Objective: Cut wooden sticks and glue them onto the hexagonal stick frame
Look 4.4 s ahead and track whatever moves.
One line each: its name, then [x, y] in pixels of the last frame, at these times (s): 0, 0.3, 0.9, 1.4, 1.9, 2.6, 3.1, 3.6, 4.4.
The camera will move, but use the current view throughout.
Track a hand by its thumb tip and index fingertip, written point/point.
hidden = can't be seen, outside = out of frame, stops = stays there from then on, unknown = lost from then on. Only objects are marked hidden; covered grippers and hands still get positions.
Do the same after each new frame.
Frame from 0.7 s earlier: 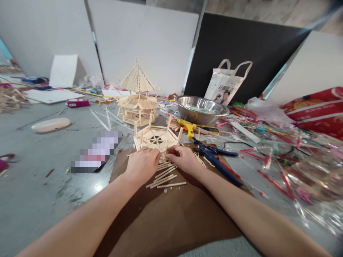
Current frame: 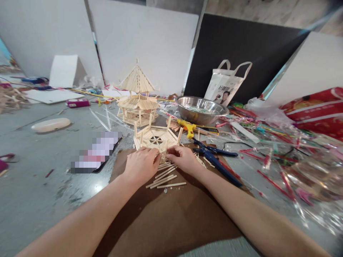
yellow hot glue gun: [188, 126] [188, 126] [188, 126] [188, 126] [192, 116] [205, 129] [192, 144] stops
right hand: [168, 156]/[165, 152] [168, 156]/[165, 152] [170, 154]/[167, 151] [186, 129]/[192, 132] [192, 126]/[193, 126] [202, 142]/[202, 141] [191, 153]/[196, 155] stops

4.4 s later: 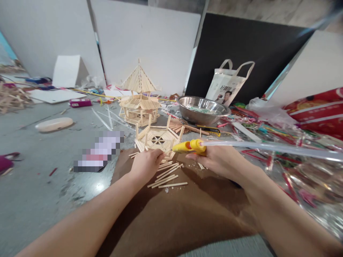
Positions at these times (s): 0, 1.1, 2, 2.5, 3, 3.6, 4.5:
yellow hot glue gun: [192, 146] [195, 146] [187, 125] [186, 129] stops
right hand: [190, 154]/[196, 154] [192, 155]/[197, 153] [185, 122]/[187, 126] [182, 146]/[177, 143] [175, 152]/[170, 150] [174, 153]/[169, 152] [174, 153]/[169, 155]

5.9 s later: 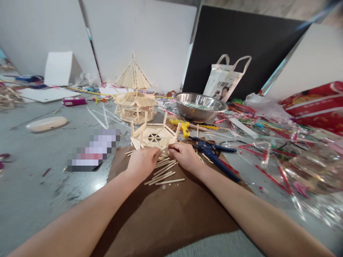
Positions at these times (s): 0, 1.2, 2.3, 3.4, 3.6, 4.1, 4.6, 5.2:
yellow hot glue gun: [183, 125] [183, 125] [183, 125] [183, 125] [182, 125] [190, 111] [206, 120] [204, 146]
left hand: [160, 152]/[155, 159] [155, 162]/[150, 165] [162, 166]/[162, 169] [167, 167]/[166, 171] [166, 168]/[166, 173] [141, 162]/[139, 165] [148, 162]/[146, 164] [156, 158]/[155, 161]
right hand: [171, 150]/[166, 151] [174, 161]/[171, 162] [179, 160]/[178, 162] [185, 126]/[188, 127] [180, 128]/[185, 130] [194, 117]/[192, 121] [206, 136]/[207, 132] [198, 158]/[196, 154]

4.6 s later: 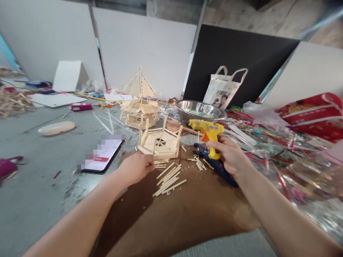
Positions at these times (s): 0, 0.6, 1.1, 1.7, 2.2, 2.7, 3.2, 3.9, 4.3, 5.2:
yellow hot glue gun: [208, 129] [207, 152] [201, 157] stops
left hand: [153, 166]/[151, 168] [160, 163]/[159, 166] [160, 163]/[162, 165] [163, 164]/[164, 166] stops
right hand: [207, 143]/[208, 139] [200, 164]/[198, 160] [197, 162]/[198, 167] [197, 161]/[199, 168] [196, 161]/[200, 168] [196, 162]/[199, 168] [196, 161]/[201, 169] [196, 161]/[201, 168] [197, 161]/[201, 168] [198, 159]/[201, 166]

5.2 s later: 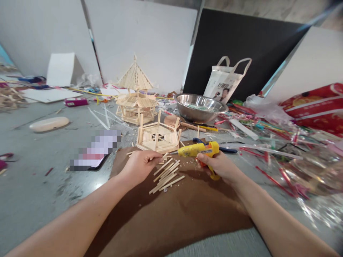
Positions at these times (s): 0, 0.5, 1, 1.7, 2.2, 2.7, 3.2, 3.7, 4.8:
yellow hot glue gun: [200, 150] [200, 150] [200, 150] [218, 136] [199, 125] [187, 128] stops
short wooden stick: [165, 155] [166, 156] [163, 152] [164, 152] [165, 153] [165, 152] [167, 152] [173, 151] [158, 153]
left hand: [160, 159]/[163, 161] [162, 160]/[163, 162] [161, 156]/[162, 157] [162, 157]/[162, 158] [162, 158]/[163, 161] [164, 156]/[163, 163] [167, 157]/[168, 160] [154, 151]/[152, 158] [151, 153]/[155, 154]
right hand: [196, 154]/[200, 161] [197, 156]/[198, 160] [200, 152]/[200, 162] [216, 145]/[218, 143] [197, 125]/[198, 125] [193, 125]/[195, 127] [167, 156]/[164, 156] [171, 154]/[171, 156] [162, 153]/[168, 137]

